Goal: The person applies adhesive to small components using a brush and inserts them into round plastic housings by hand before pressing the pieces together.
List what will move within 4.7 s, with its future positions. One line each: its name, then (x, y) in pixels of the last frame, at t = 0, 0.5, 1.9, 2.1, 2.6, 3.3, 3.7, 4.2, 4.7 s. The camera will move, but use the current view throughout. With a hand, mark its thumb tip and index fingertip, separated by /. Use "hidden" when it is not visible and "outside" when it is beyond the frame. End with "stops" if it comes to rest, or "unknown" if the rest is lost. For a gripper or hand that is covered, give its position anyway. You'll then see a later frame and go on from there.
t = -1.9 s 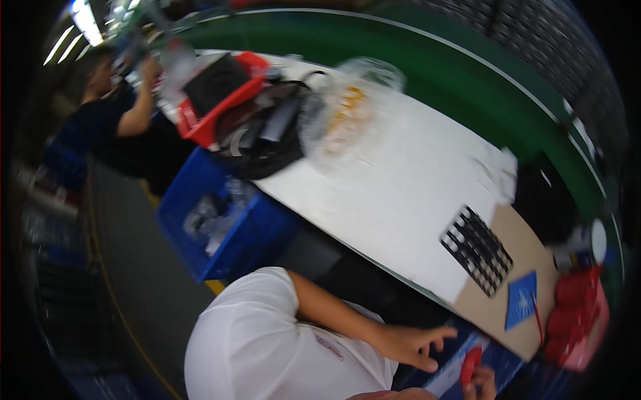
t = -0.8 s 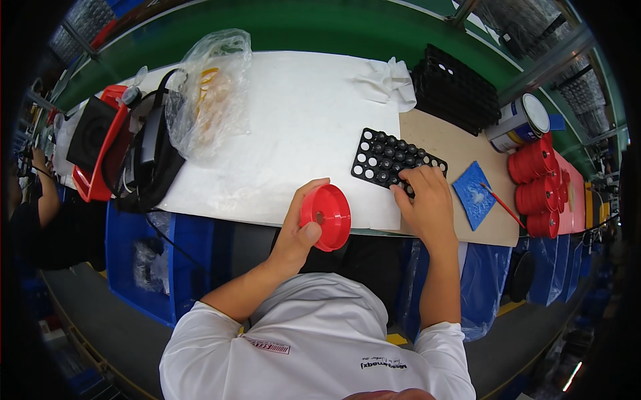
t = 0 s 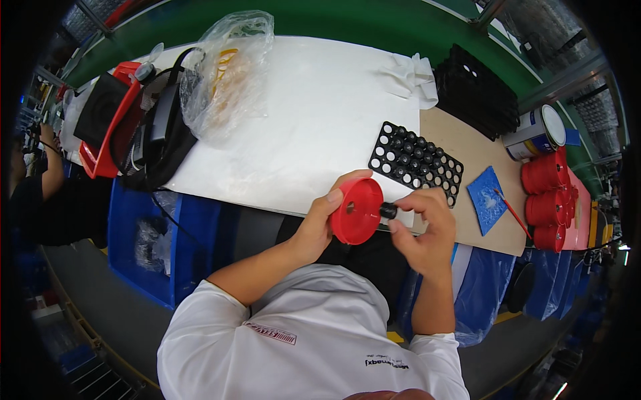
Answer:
round red plastic housing: (357, 210) (361, 221) (362, 223) (366, 227) (358, 229) (356, 239) (359, 243) (352, 230) (355, 224)
small black cylindrical insert: (389, 210) (363, 220) (350, 220) (360, 217) (347, 222) hidden hidden (342, 224) (344, 219)
left hand: (335, 187)/(368, 175) (348, 198)/(379, 197) (353, 275)/(378, 185) (347, 268)/(354, 174) (339, 270)/(348, 180) (334, 267)/(351, 194) (339, 269)/(358, 198) (338, 266)/(345, 180) (341, 264)/(342, 178)
right hand: (394, 221)/(403, 203) (370, 230)/(375, 214) (374, 228)/(363, 199) (379, 218)/(360, 197) (373, 223)/(366, 193) (367, 230)/(362, 196) (368, 228)/(361, 194) (361, 233)/(357, 199) (363, 226)/(358, 196)

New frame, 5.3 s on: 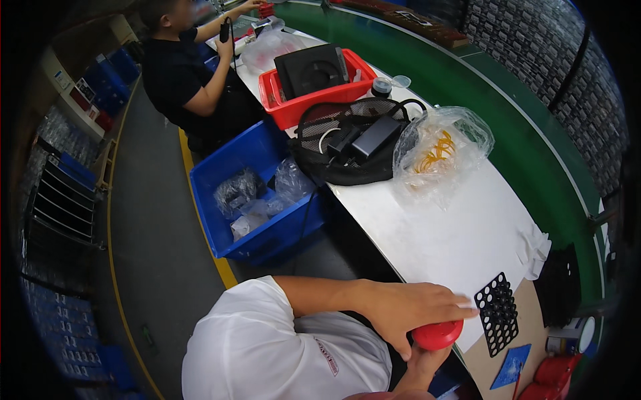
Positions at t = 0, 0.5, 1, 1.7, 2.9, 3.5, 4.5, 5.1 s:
round red plastic housing: (438, 333) (441, 324) (437, 326) (435, 331) (431, 339) (434, 333) (429, 343) (437, 344)
left hand: (413, 345)/(477, 304) (415, 345)/(470, 289) (411, 345)/(470, 293) (412, 345)/(473, 304) (404, 347)/(471, 312) (408, 348)/(473, 306) (407, 354)/(473, 321) (413, 365)/(478, 324)
right hand: (446, 330)/(446, 308) (438, 327)/(445, 308) (442, 325)/(443, 307) (445, 327)/(442, 310) (444, 330)/(439, 310) (435, 332)/(443, 310) (443, 337)/(438, 317) (443, 343)/(447, 323)

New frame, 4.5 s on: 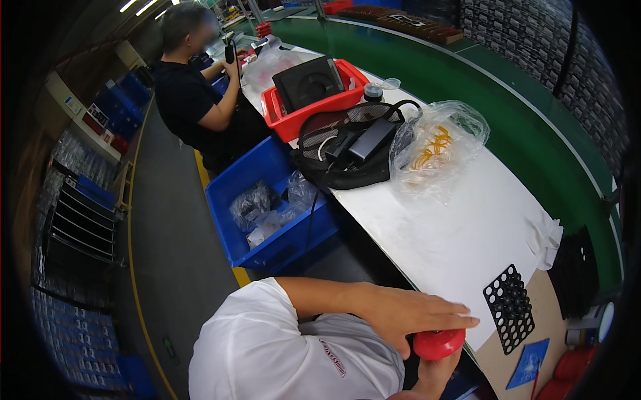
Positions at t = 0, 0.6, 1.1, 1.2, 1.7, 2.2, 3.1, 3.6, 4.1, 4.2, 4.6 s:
round red plastic housing: (439, 342) (447, 343) (434, 360) (431, 348) (416, 342) (416, 342) (447, 337) (559, 350) (552, 349) stops
small black cylindrical insert: hidden hidden hidden hidden hidden hidden (455, 341) (559, 354) (555, 355) stops
left hand: (413, 352)/(479, 315) (419, 364)/(486, 319) (409, 372)/(474, 340) (404, 377)/(465, 330) (397, 366)/(460, 333) (390, 369)/(461, 330) (465, 337)/(474, 308) (435, 363)/(458, 339) (408, 357)/(427, 342) (404, 354)/(423, 341) (398, 363)/(418, 351)
right hand: (452, 335)/(449, 315) (452, 341)/(458, 321) (457, 346)/(447, 326) (431, 349)/(442, 329) (427, 338)/(418, 330) (430, 338)/(421, 331) (419, 361)/(487, 341) (553, 349)/(565, 366) outside outside outside

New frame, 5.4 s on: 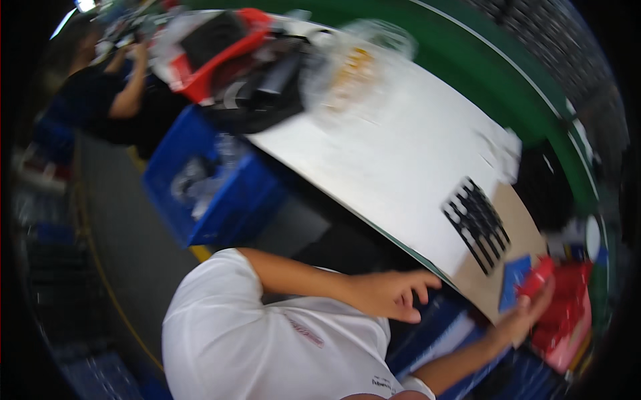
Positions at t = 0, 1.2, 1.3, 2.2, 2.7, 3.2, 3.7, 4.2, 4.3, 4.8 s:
round red plastic housing: (536, 279) (545, 289) (543, 280) (543, 265) stops
round red plastic housing: (457, 323) (457, 323) (457, 323) (438, 317) (463, 339) (420, 316) (409, 291) (394, 231) (395, 226) (408, 227)
small black cylindrical insert: hidden (544, 289) (541, 282) (542, 265) stops
small black cylindrical insert: hidden hidden hidden hidden hidden hidden hidden (461, 222) (461, 222) (415, 227)
left hand: (411, 318)/(433, 284) (415, 296)/(427, 254) (410, 302)/(424, 267) (378, 295)/(396, 287) (405, 307)/(417, 289) (413, 318)/(430, 292) (401, 284)/(420, 270) (385, 219)/(409, 204) (385, 211)/(410, 201) (397, 202)/(425, 208)
right hand: (529, 292)/(546, 273) (533, 283)/(554, 297) (534, 277)/(552, 289) (416, 316)/(429, 314) (449, 349)/(446, 347) (453, 329)/(462, 317) (465, 237)/(469, 222) (461, 232)/(465, 221) (461, 232)/(466, 220) (417, 240)/(429, 227)

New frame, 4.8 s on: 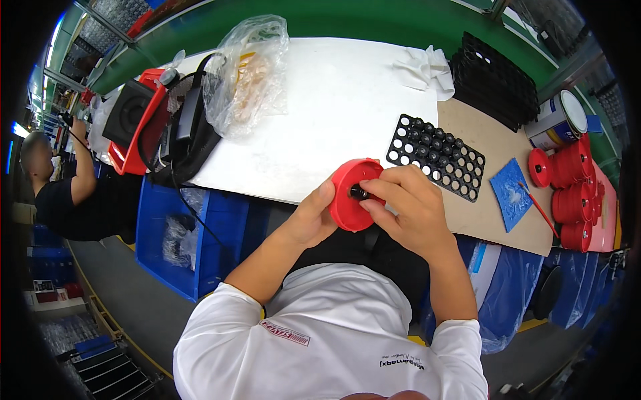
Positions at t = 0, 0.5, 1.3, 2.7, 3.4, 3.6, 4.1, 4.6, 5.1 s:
round red plastic housing: (355, 194) (364, 201) (361, 217) (352, 218) (357, 221) (358, 227) (360, 216) stops
small black cylindrical insert: (358, 192) (366, 202) (354, 208) (344, 214) (348, 218) (347, 225) (348, 214) stops
left hand: (322, 177)/(368, 167) (354, 211)/(374, 164) (359, 266)/(367, 161) (353, 270)/(349, 156) (351, 263)/(348, 167) (351, 275)/(353, 175) (359, 268)/(341, 164) (358, 261)/(362, 172) (362, 263)/(350, 165)
right hand: (369, 204)/(370, 186) (371, 211)/(375, 192) (382, 206)/(352, 194) (357, 213)/(346, 197) (356, 223)/(349, 201) (356, 225)/(348, 205) (360, 220)/(352, 199) (359, 219)/(349, 205) (362, 216)/(351, 199)

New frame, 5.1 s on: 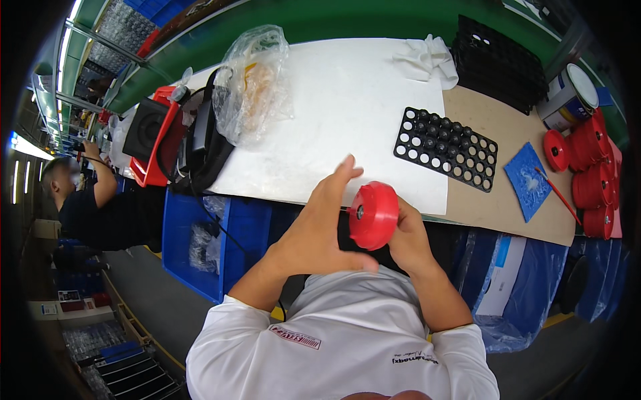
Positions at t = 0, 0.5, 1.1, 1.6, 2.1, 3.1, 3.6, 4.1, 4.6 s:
round red plastic housing: (374, 215) (372, 219) (370, 215) (371, 218) (368, 213) (381, 217) (394, 233) (378, 232) (373, 231)
small black cylindrical insert: (361, 212) (359, 218) (357, 214) (356, 213) (354, 212) (373, 214) (387, 226) (366, 228) (360, 228)
left hand: (373, 260)/(352, 163) (371, 263)/(357, 166) (371, 260)/(350, 162) (368, 259)/(360, 173) (368, 255)/(356, 166) (384, 259)/(369, 161) (378, 268)/(392, 180) (372, 272)/(381, 179) (369, 279)/(373, 179)
right hand: (371, 213)/(361, 197) (368, 218)/(359, 199) (370, 217)/(362, 203) (369, 217)/(361, 207) (366, 214)/(356, 201) (379, 221)/(378, 195) (404, 218)/(391, 203) (378, 224)/(365, 213) (372, 229)/(359, 218)

